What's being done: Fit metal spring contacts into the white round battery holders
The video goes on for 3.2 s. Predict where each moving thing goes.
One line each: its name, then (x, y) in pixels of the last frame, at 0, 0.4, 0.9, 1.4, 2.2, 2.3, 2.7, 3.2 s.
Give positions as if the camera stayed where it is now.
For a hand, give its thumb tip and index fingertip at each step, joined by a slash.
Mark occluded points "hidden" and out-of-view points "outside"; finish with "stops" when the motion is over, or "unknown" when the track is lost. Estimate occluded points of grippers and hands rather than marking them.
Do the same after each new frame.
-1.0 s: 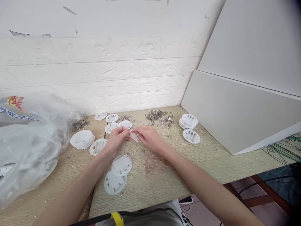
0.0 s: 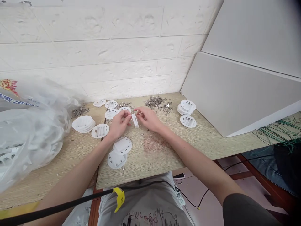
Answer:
white round battery holder: (135, 121) (131, 121) (132, 119) (131, 119) (136, 115) stops
thin wooden stick: (138, 111) (141, 113) (142, 112) (141, 113) (146, 110) (146, 110) (141, 113) (143, 114)
left hand: (133, 115)/(131, 117) (134, 117)/(131, 117) (135, 118)/(134, 116) (134, 117)/(133, 118) (135, 114)/(137, 110) stops
right hand: (137, 115)/(133, 112) (134, 116)/(133, 116) (135, 116)/(134, 117) (133, 118)/(132, 119) (137, 115)/(138, 115) (137, 114)/(139, 116) stops

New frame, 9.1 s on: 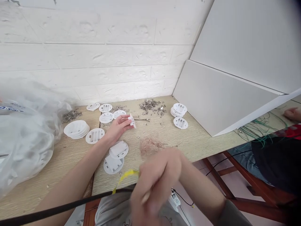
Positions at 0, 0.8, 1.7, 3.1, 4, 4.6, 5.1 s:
white round battery holder: (132, 121) (132, 122) (131, 130) (132, 134) (119, 126) (130, 130) (130, 135)
left hand: (132, 120)/(131, 117) (129, 118)/(131, 116) (130, 127)/(130, 127) (129, 133)/(131, 132) (126, 120)/(124, 120) (132, 127)/(131, 126) (131, 132)/(131, 134)

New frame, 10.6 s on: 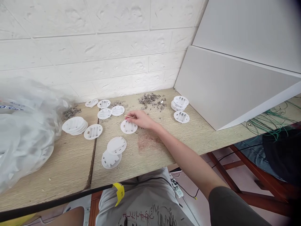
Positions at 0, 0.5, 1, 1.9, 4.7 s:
white round battery holder: (129, 126) (129, 126) (129, 126) (129, 118) hidden
thin wooden stick: (130, 117) (130, 116) (132, 114) (134, 108) hidden
right hand: (126, 120)/(126, 121) (127, 120)/(126, 121) (129, 117)/(128, 119) (129, 110)/(129, 112) (169, 104)/(167, 105)

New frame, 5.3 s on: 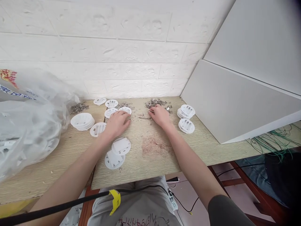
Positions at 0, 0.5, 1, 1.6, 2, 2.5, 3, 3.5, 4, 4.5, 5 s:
white round battery holder: (126, 111) (126, 111) (125, 115) (125, 116) (126, 117) (132, 123) (132, 123) (134, 123) (129, 124) (127, 121) (127, 122)
thin wooden stick: hidden hidden (151, 107) (149, 110) (149, 109) (147, 110) (146, 110) (141, 114) (140, 113) (138, 115) (138, 116)
left hand: (128, 120)/(131, 116) (125, 121)/(128, 117) (127, 121)/(127, 117) (126, 120)/(128, 119) (129, 121)/(129, 119) (136, 127)/(138, 114) (137, 128)/(138, 110) (140, 128)/(135, 107) (136, 119)/(134, 114) (128, 116)/(132, 118) (127, 117)/(133, 118)
right hand: (151, 112)/(150, 113) (151, 111)/(149, 112) (151, 108)/(149, 108) (148, 111)/(147, 112) (145, 111)/(147, 113) (142, 112)/(142, 112) (141, 112)/(140, 113) (138, 115)/(138, 116) (135, 114)/(138, 116) (133, 117)/(136, 119) (133, 118)/(136, 121)

